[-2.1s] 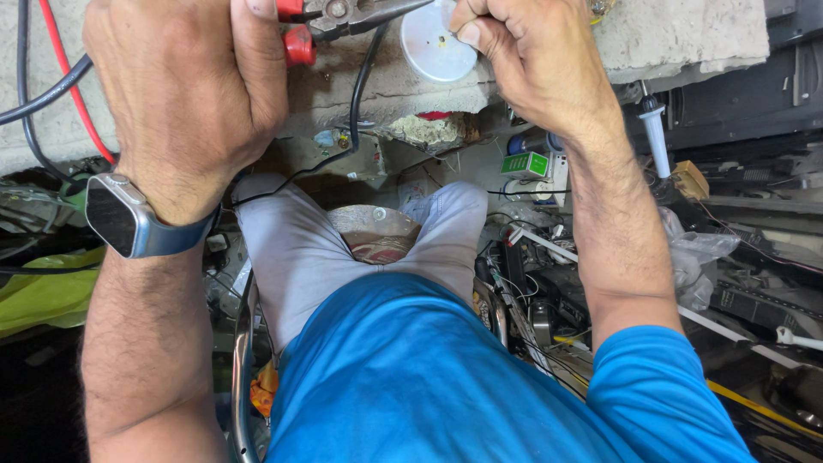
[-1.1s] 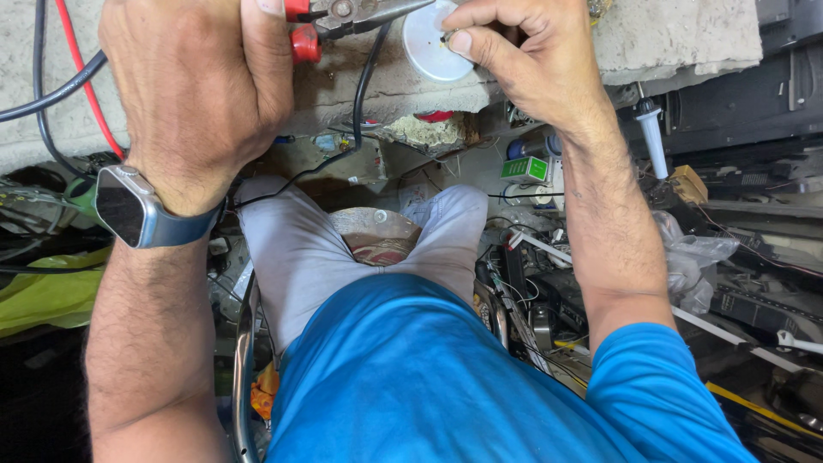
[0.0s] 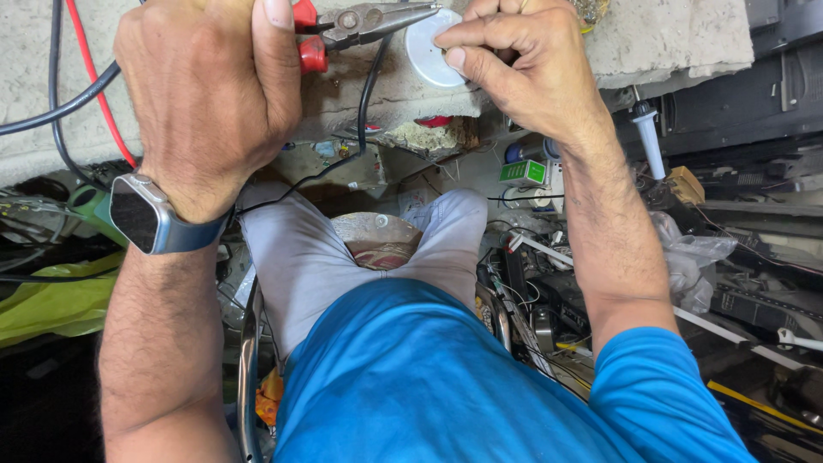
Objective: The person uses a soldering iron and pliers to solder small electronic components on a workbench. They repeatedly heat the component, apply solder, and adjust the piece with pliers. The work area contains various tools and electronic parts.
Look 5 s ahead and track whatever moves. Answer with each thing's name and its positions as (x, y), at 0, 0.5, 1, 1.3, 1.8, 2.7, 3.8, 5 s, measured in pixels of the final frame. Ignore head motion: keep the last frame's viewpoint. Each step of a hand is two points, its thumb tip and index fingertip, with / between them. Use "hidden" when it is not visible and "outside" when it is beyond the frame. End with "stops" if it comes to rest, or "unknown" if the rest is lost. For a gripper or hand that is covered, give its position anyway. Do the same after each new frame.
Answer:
red-handled needle-nose pliers: (345, 26) (345, 25) (346, 26) (343, 27) (347, 27) (416, 43) (391, 40) (393, 42)
tiny metal component: (436, 6) (437, 7) (436, 10) (435, 10) (435, 11) outside (485, 11) (478, 28)
left hand: (256, 14)/(264, 41) (256, 15)/(261, 36) (257, 15)/(266, 33) (258, 16)/(262, 34) outside/(274, 16) (347, 22)/(349, 42) (321, 19)/(328, 35) (373, 84)/(329, 20)
right hand: (454, 59)/(447, 43) (455, 96)/(454, 12) (448, 95)/(452, 19) (430, 88)/(448, 16) (467, 33)/outside (302, 212)/(327, 142) (427, 192)/(432, 171) (498, 19)/(485, 40)

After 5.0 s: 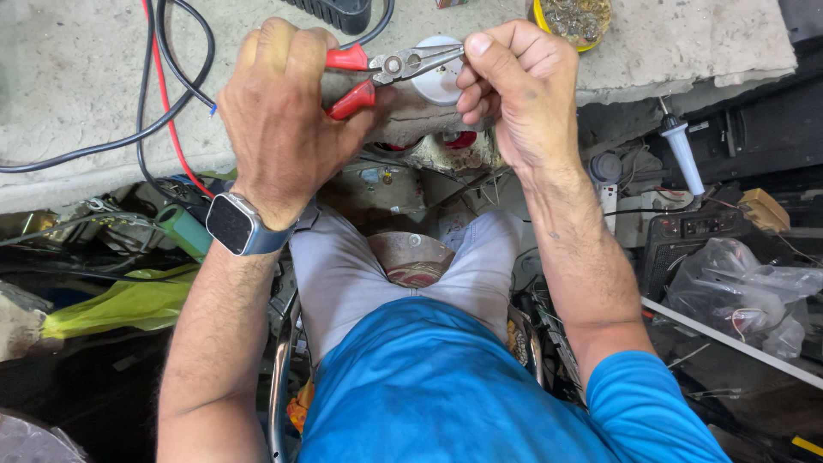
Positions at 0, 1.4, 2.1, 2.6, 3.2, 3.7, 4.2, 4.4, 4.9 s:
red-handled needle-nose pliers: (386, 67) (392, 55) (396, 57) (394, 61) (391, 78) (391, 81) (389, 83) (383, 89) (368, 92)
tiny metal component: (463, 49) (473, 39) (473, 37) (471, 39) (464, 56) (465, 60) (463, 62) (455, 67) (438, 73)
left hand: (373, 105)/(328, 52) (324, 95)/(323, 78) (347, 96)/(328, 87) (351, 102)/(331, 90) (361, 98)/(340, 64) (358, 91)/(340, 66) (354, 101)/(336, 70) (344, 102)/(326, 74) (332, 100)/(317, 82)
right hand: (481, 40)/(475, 60) (493, 28)/(478, 44) (493, 28)/(480, 46) (489, 28)/(479, 43) (486, 41)/(474, 59) (483, 47)/(472, 62) (482, 48)/(474, 68) (474, 50)/(465, 75) (619, 112)/(586, 123)

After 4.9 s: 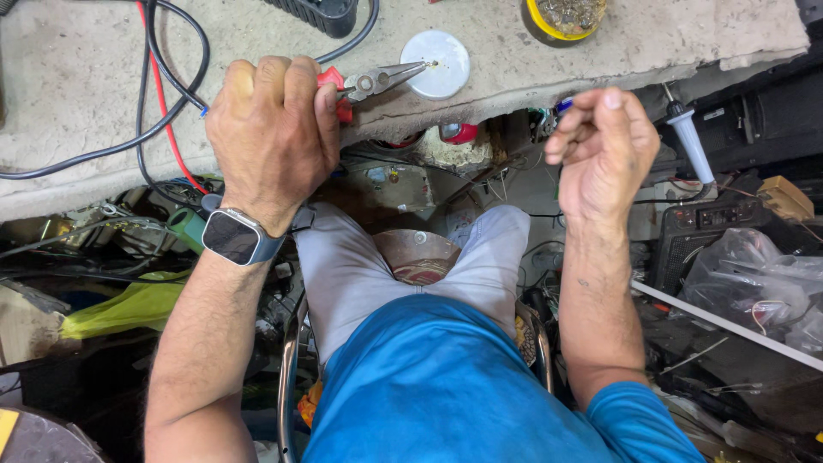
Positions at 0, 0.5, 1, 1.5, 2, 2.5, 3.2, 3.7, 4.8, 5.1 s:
soldering iron with light blue handle: (685, 131) (688, 129) (759, 208) (718, 83) (643, 76) (631, 71) (647, 67) (631, 70) (619, 57) (615, 50)
right hand: (617, 96)/(584, 110) (746, 139)/(695, 127) (813, 206)/(758, 215) (714, 98)/(733, 81) (633, 81)/(662, 74) (624, 80)/(651, 74) (646, 76)/(670, 72) (626, 78)/(652, 73) (614, 64)/(641, 61) (612, 59)/(639, 54)

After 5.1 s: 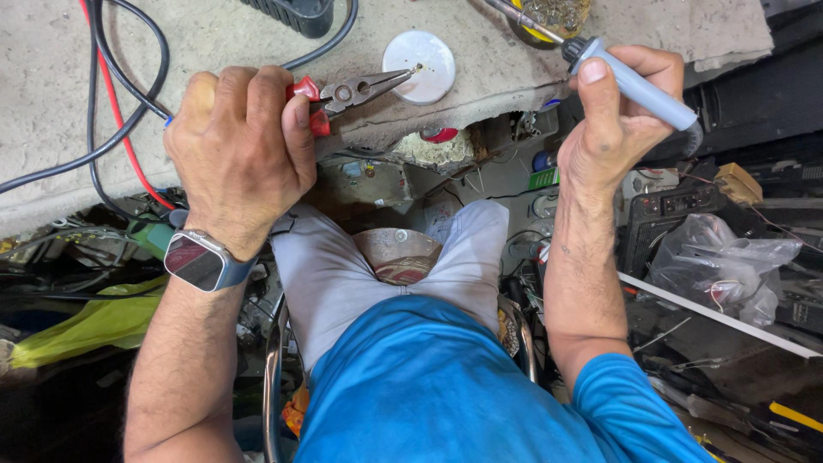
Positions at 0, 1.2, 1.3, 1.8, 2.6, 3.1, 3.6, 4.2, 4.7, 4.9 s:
red-handled needle-nose pliers: (338, 95) (348, 87) (356, 90) (410, 65) (354, 71) (321, 32) stops
soldering iron with light blue handle: (601, 60) (625, 86) (622, 90) (573, 60) outside outside outside outside outside (786, 104)
left hand: (298, 98)/(284, 86) (356, 124)/(281, 97) (369, 138)/(289, 102) (430, 117)/(352, 62) (382, 121)/(301, 69) (356, 85)/(279, 38) (354, 83)/(275, 44) (354, 82)/(276, 42) (354, 83)/(274, 41) (351, 82)/(268, 42)
right hand: (596, 68)/(621, 61) (625, 91)/(646, 83) (624, 101)/(645, 89) (560, 90)/(598, 38) (435, 85)/outside (443, 55)/outside (498, 2)/outside outside (572, 40)/outside outside

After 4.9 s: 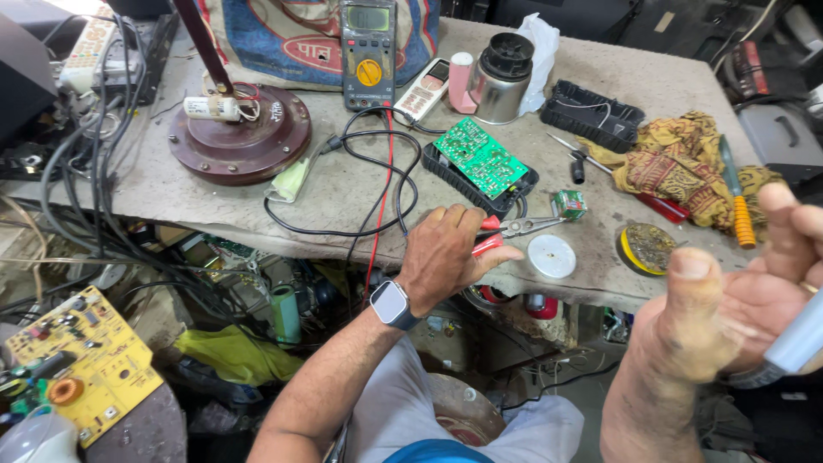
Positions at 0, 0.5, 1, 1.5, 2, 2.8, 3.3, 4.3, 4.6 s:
soldering iron with light blue handle: (800, 337) (797, 346) hidden hidden hidden (758, 265) (713, 266) (725, 268) (742, 286)
left hand: (519, 258)/(481, 224) (518, 255)/(481, 222) (520, 257)/(484, 226) (518, 257)/(486, 227) (519, 260)/(482, 228) (507, 240)/(485, 226) (500, 232)/(484, 227) stops
right hand: (679, 253)/(796, 239) (696, 279)/(796, 239) (790, 407)/outside (770, 430)/outside (750, 410)/(819, 318) (616, 277)/(750, 279) (598, 276)/(716, 273) (603, 283)/(735, 280) (632, 296)/(748, 297)

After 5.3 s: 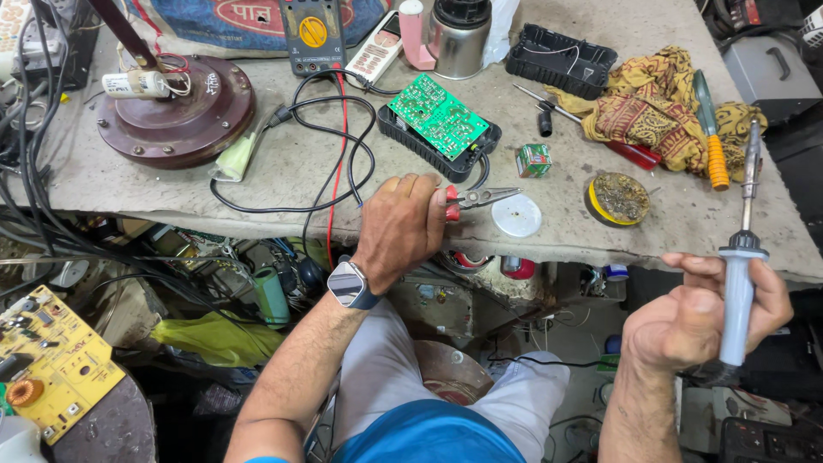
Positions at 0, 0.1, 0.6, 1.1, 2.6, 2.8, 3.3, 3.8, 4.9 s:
red-handled needle-nose pliers: (467, 199) (467, 202) (469, 207) (470, 211) (467, 208) (467, 206) (459, 202) (461, 207) (481, 212)
soldering iron with light blue handle: (739, 264) (743, 266) (702, 240) (678, 223) (650, 215) (650, 214) (653, 215) (655, 226) (667, 243)
left hand: (443, 193)/(436, 190) (445, 195)/(436, 194) (451, 200)/(434, 199) (457, 206)/(439, 201) (460, 215)/(431, 198) (448, 201)/(431, 199) (448, 204)/(423, 195) (432, 204)/(420, 195) (452, 209)/(449, 199)
right hand: (702, 296)/(748, 269) (739, 311)/(756, 270) (713, 263)/(714, 245) (705, 239)/(690, 221) (683, 218)/(663, 212) (683, 219)/(663, 214) (683, 223)/(662, 218) (681, 226)/(663, 214) (689, 245)/(674, 231)

